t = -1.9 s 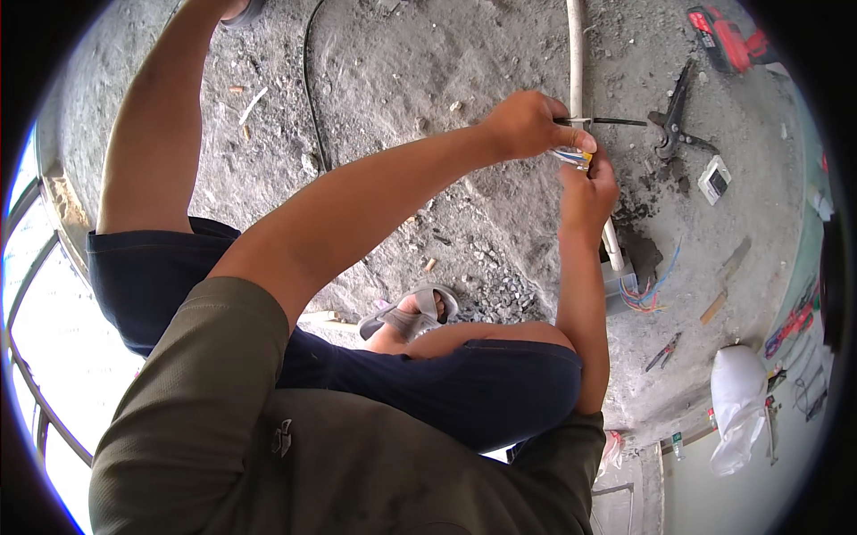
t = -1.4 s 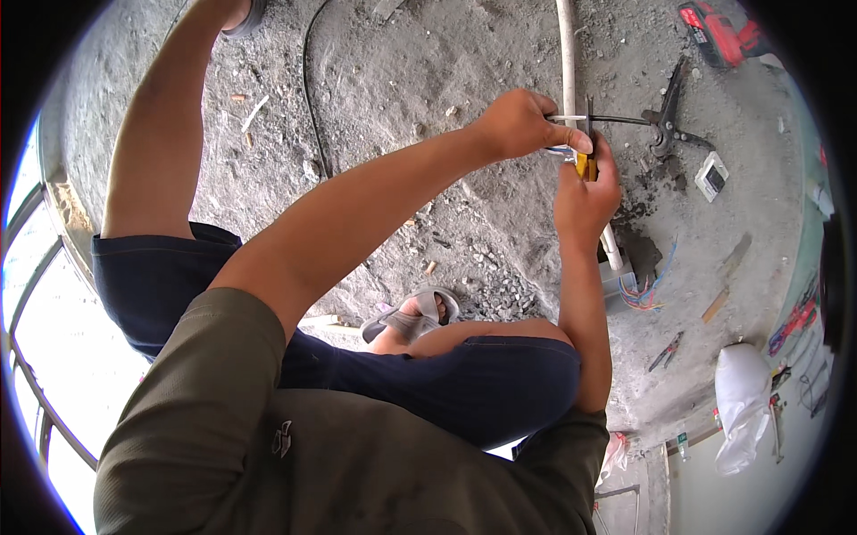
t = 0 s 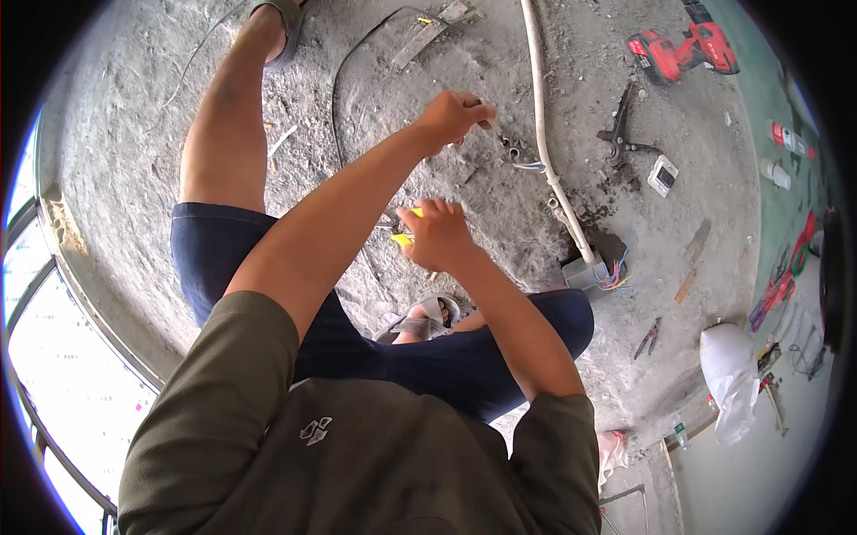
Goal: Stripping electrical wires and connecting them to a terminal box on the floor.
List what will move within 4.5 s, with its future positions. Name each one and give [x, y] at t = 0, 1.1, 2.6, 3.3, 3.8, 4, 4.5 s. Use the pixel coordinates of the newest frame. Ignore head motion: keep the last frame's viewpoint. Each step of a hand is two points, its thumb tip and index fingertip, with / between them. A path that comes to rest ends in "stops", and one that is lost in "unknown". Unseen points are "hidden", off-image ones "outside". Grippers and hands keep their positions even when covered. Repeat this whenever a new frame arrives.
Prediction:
yellow-handled wire stripper: [404, 229] [419, 218] [419, 218] [419, 218] [419, 218] [419, 218] [407, 227]
short black cable with thin inner wires: [491, 127] [501, 126] [507, 152] [508, 155] [496, 156] [501, 163] [482, 169]
left hand: [492, 111]/[489, 122] [496, 110]/[497, 120] [499, 143]/[500, 159] [494, 151]/[495, 167] [487, 147]/[491, 153] [500, 161]/[498, 165] [491, 164]/[488, 166]
right hand: [420, 235]/[417, 209] [512, 129]/[510, 133] [536, 120]/[528, 119] [544, 121]/[538, 118] [529, 114]/[518, 118] [527, 126]/[519, 126] [419, 221]/[420, 217]

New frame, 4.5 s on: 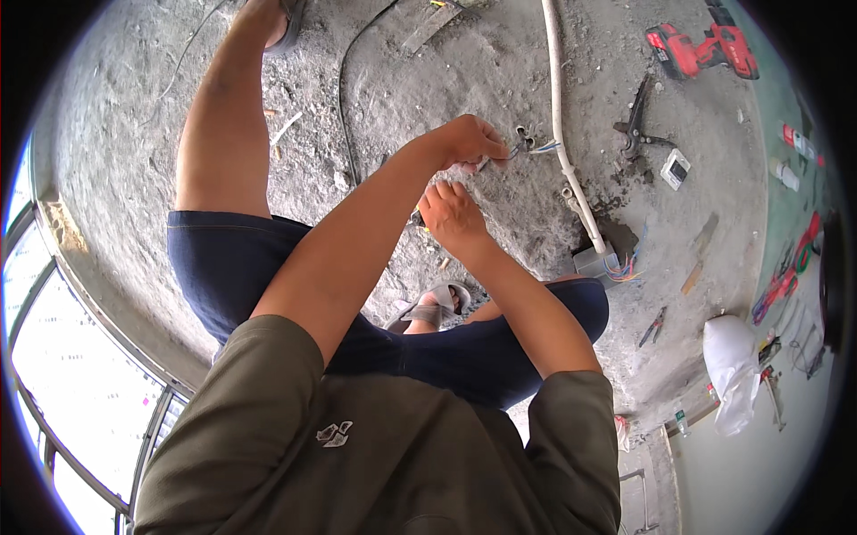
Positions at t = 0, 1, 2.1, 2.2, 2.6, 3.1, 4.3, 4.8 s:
yellow-handled wire stripper: [422, 218] [574, 196] [517, 163] stops
short black cable with thin inner wires: [498, 158] [510, 129] [508, 129] [508, 129] [507, 128] [506, 123] [508, 131] [510, 137]
left hand: [507, 152]/[504, 154] [507, 130]/[507, 133] [496, 129]/[495, 130] [496, 130]/[495, 131] [495, 130]/[495, 130] [498, 130]/[502, 129] [501, 111]/[507, 138] [504, 119]/[504, 148]
right hand: [431, 209]/[433, 205] [573, 228]/[578, 196] [505, 175]/[532, 159] [506, 173]/[529, 158] [506, 171]/[519, 156] [510, 171]/[521, 158] [503, 171]/[499, 161] [509, 167]/[507, 156]

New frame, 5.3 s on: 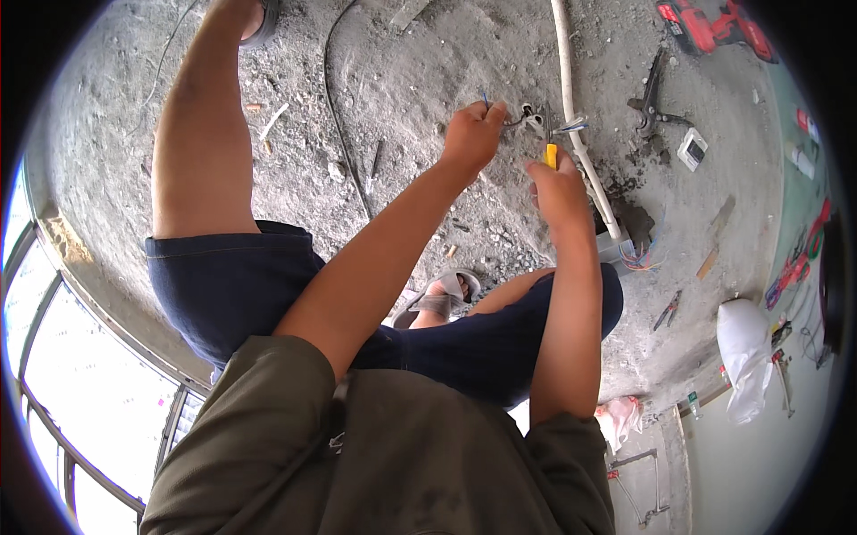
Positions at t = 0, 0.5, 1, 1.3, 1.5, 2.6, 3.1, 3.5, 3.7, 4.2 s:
yellow-handled wire stripper: [550, 150] [544, 153] [539, 144] [543, 152] [543, 148] [558, 130] [548, 132] [547, 132] [610, 86] [547, 144]
short black cable with thin inner wires: [506, 122] [519, 122] [519, 123] [519, 122] [519, 124] [514, 103] [519, 108] [526, 118] [525, 124] [513, 125]
left hand: [502, 104]/[506, 123] [514, 131]/[521, 127] [513, 134]/[520, 126] [513, 133]/[520, 124] [513, 133]/[520, 125] [503, 83]/[510, 100] [514, 102]/[506, 111] [526, 124]/[525, 141] [515, 126]/[517, 150] [500, 120]/[497, 138]
right hand: [532, 161]/[543, 145] [546, 179]/[560, 146] [540, 165]/[559, 132] [552, 176]/[568, 142] [555, 167]/[569, 134] [566, 152]/[566, 128] [557, 150]/[560, 125] [563, 141]/[569, 119] [603, 103]/[608, 72] [560, 164]/[567, 136]

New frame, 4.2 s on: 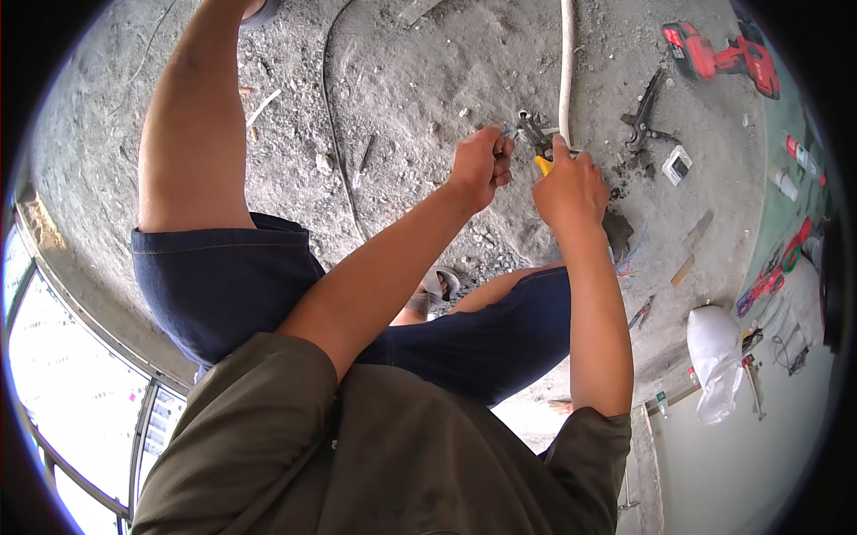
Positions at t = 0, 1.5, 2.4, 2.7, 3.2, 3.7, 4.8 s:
yellow-handled wire stripper: [544, 155] [544, 142] [544, 139] [549, 145] [552, 147] [576, 154] [547, 138]
short black cable with thin inner wires: [513, 134] [527, 131] [529, 137] [515, 134] [521, 118] stops
left hand: [500, 127]/[495, 145] [529, 137]/[521, 154] [534, 150]/[521, 160] [521, 139]/[508, 153] [532, 119]/[526, 129] [526, 126]/[524, 129] [524, 130]/[523, 130]
right hand: [554, 176]/[563, 148] [558, 153]/[556, 147] [552, 153]/[555, 127] [553, 159]/[557, 133] [553, 162]/[557, 143] [583, 166]/[590, 131] [563, 150]/[552, 117]

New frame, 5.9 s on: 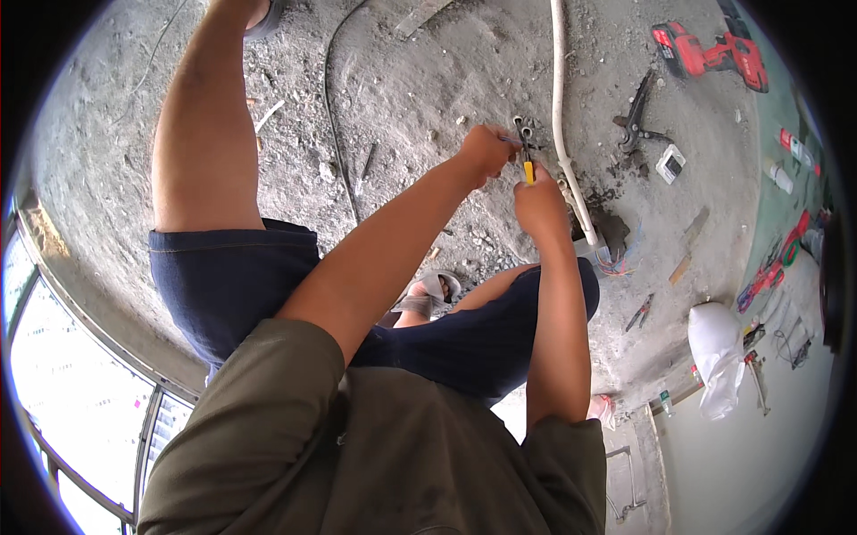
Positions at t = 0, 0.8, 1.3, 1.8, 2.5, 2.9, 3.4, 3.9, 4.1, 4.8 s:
yellow-handled wire stripper: [528, 165] [522, 171] [534, 285] [438, 245] [570, 253] [514, 241] [574, 143] [569, 129] stops
short black cable with thin inner wires: [514, 140] [515, 124] [514, 114] [500, 111] [513, 114] [510, 115] [530, 118] stops
left hand: [521, 143]/[518, 145] [530, 125]/[519, 143] [516, 146]/[510, 165] [513, 128]/[504, 129] [527, 120]/[518, 120] [525, 123]/[520, 123] [535, 122]/[535, 127] [540, 127]/[539, 132] [540, 128]/[544, 132] [531, 123]/[535, 139]
right hand: [522, 182]/[532, 162] [508, 189]/[514, 172] [509, 304]/[524, 263] [445, 266]/[450, 222] [571, 269]/[579, 222] [530, 260]/[490, 190] [598, 154]/[582, 128] [591, 139]/[572, 125] [585, 140]/[575, 134] [570, 152]/[568, 149]

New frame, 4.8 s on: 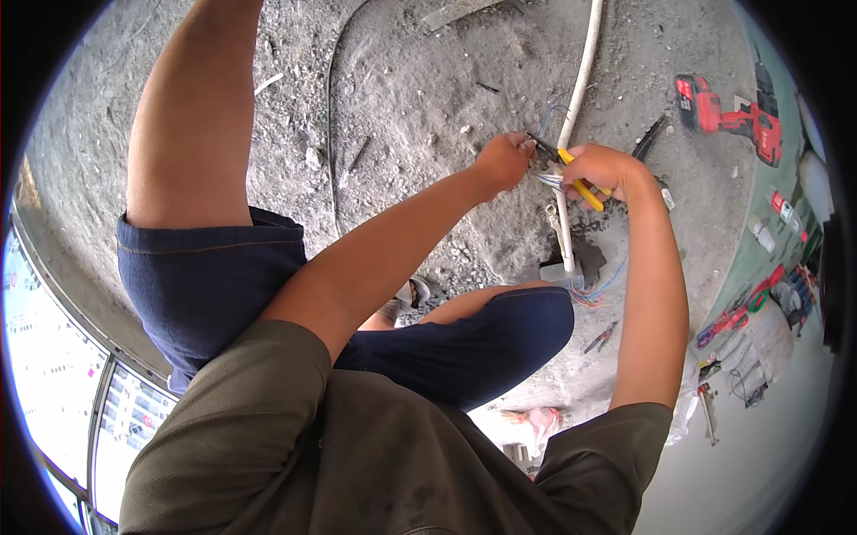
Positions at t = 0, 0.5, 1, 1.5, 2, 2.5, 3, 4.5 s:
yellow-handled wire stripper: [568, 163] [568, 169] [567, 176] [558, 168] [556, 169] [550, 175] [551, 182] [574, 181]
left hand: [533, 144]/[533, 161] [533, 148]/[533, 156] [531, 152]/[531, 161] [533, 162]/[536, 168] [534, 165]/[533, 168] [524, 170]/[524, 173] [527, 169]/[525, 176] [368, 30]/[344, 13]
right hand: [567, 182]/[565, 177] [564, 187]/[564, 189] [563, 195]/[564, 194] [560, 191]/[554, 182] [554, 188]/[544, 178] [546, 193]/[535, 171] [544, 193]/[538, 186] [549, 180]/[564, 159]

